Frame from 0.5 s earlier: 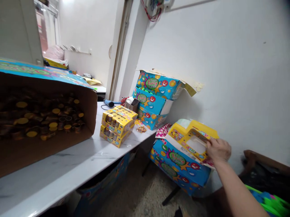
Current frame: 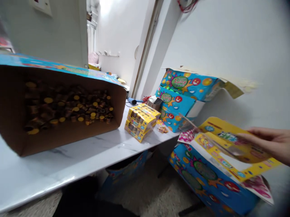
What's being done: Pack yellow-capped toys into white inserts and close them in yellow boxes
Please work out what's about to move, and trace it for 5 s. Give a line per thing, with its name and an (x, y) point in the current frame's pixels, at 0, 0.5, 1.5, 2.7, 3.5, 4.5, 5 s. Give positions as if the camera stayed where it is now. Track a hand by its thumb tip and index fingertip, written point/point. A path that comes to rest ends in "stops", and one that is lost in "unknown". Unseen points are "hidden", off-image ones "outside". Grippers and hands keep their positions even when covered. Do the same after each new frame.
empty yellow folding box with white interior: (229, 148) (111, 149) (59, 215) outside (42, 192) (70, 198) (69, 165)
right hand: (241, 131)/(250, 133) (130, 123)/(133, 121) outside outside (61, 199)/(68, 200) (86, 173)/(78, 163) (108, 152)/(107, 150)

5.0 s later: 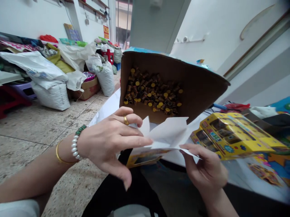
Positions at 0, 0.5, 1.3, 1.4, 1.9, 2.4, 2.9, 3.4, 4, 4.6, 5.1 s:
empty yellow folding box with white interior: (156, 143) (164, 152) (161, 146) (161, 145) (166, 145) (169, 146) (171, 147) (169, 148) (171, 149) (168, 152) (166, 154)
left hand: (136, 184)/(154, 143) (150, 174)/(162, 165) (150, 142)/(148, 141) (150, 144)/(148, 143) (153, 144)/(149, 135) (153, 155)/(160, 143) (155, 159)/(160, 138) (161, 164)/(163, 148) (167, 167)/(167, 145) (167, 170)/(169, 149) (152, 132)/(153, 127)
right hand: (184, 153)/(188, 152) (179, 151)/(179, 151) (177, 153)/(191, 144) (171, 153)/(180, 140) (171, 158)/(180, 149) (171, 161)/(178, 155) (174, 163)/(179, 157) (171, 165)/(176, 154) (229, 173)/(222, 156) (177, 152)/(180, 133) (177, 150)/(178, 136)

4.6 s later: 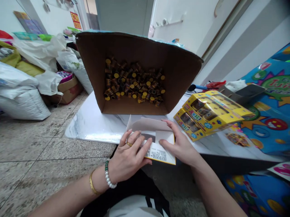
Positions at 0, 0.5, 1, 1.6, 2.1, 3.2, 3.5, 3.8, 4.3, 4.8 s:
empty yellow folding box with white interior: (152, 142) (150, 144) (149, 148) (149, 149) (148, 150) (105, 188) (113, 190) (114, 192) (113, 196) (112, 195)
left hand: (152, 159)/(152, 139) (132, 125)/(135, 119) (139, 134)/(137, 132) (136, 133)/(138, 131) (137, 145)/(132, 120) (104, 158)/(104, 149) (108, 163)/(112, 157) (108, 166)/(112, 161) (108, 169)/(112, 169) (109, 167)/(112, 167)
right hand: (161, 139)/(162, 120) (160, 137)/(161, 123) (158, 143)/(156, 128) (158, 144)/(155, 131) (157, 140)/(158, 129) (132, 165)/(122, 160) (140, 151)/(127, 149) (126, 165)/(125, 153) (119, 174)/(125, 151) (122, 177)/(126, 153)

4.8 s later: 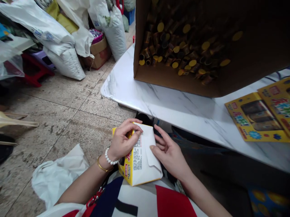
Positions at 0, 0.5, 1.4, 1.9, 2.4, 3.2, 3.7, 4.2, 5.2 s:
empty yellow folding box with white interior: (140, 154) (140, 154) (140, 154) (139, 153) (137, 151) (127, 158) (137, 98) (115, 99) (89, 95)
left hand: (139, 131)/(142, 133) (139, 131)/(142, 132) (139, 132)/(142, 133) (137, 131)/(141, 133) (136, 130)/(140, 131) (121, 129)/(126, 128) (160, 178)/(167, 198) (138, 128)/(132, 133) (40, 66)/(45, 62)
right hand: (151, 145)/(155, 125) (146, 148)/(144, 133) (147, 142)/(154, 129) (148, 141)/(147, 135) (146, 136)/(149, 122) (133, 143)/(133, 128) (157, 115)/(162, 88) (158, 89)/(154, 75) (126, 87)/(125, 93)

